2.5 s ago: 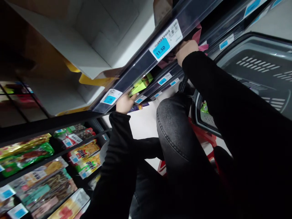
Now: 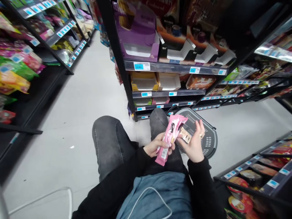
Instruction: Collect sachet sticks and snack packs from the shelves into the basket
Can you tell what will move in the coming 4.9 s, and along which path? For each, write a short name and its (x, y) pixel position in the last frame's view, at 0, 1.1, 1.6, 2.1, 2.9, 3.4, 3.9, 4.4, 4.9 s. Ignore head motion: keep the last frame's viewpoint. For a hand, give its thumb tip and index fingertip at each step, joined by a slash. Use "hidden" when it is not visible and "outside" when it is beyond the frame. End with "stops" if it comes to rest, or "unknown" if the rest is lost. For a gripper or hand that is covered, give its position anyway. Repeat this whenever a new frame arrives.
pink sachet stick: (179, 123) (189, 132) (180, 134) (180, 131) stops
pink sachet stick: (172, 133) (179, 110) (176, 106) (179, 106) (191, 119) (187, 121) (184, 123) (184, 122) (185, 121)
pink sachet stick: (169, 137) hidden hidden hidden (177, 118) (177, 115) (178, 115) (184, 117) (185, 124)
pink sachet stick: (167, 141) (171, 120) (169, 114) (173, 116) (173, 117) (173, 116) (174, 116) (178, 119) (177, 119)
left hand: (169, 147)/(178, 138) (175, 124)/(177, 122) (171, 117)/(176, 116) (177, 118)/(179, 118) (178, 119)/(176, 118) (177, 118)/(177, 117) (178, 118)/(178, 117) (182, 120)/(180, 119) (183, 123)/(178, 120)
right hand: (180, 136)/(191, 121) (189, 125)/(188, 127) (179, 129)/(179, 131) (183, 120)/(183, 122) (190, 122)/(191, 125) unknown

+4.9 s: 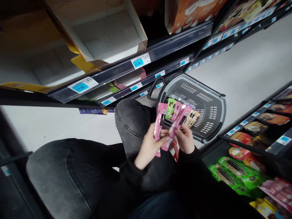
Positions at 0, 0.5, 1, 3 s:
pink sachet stick: (176, 127) hidden hidden (179, 109)
pink sachet stick: (159, 128) (160, 125) (163, 123) (180, 111)
left hand: (170, 137)/(162, 125) (161, 124)/(163, 123) (163, 123)/(166, 124) (173, 127)/(175, 125)

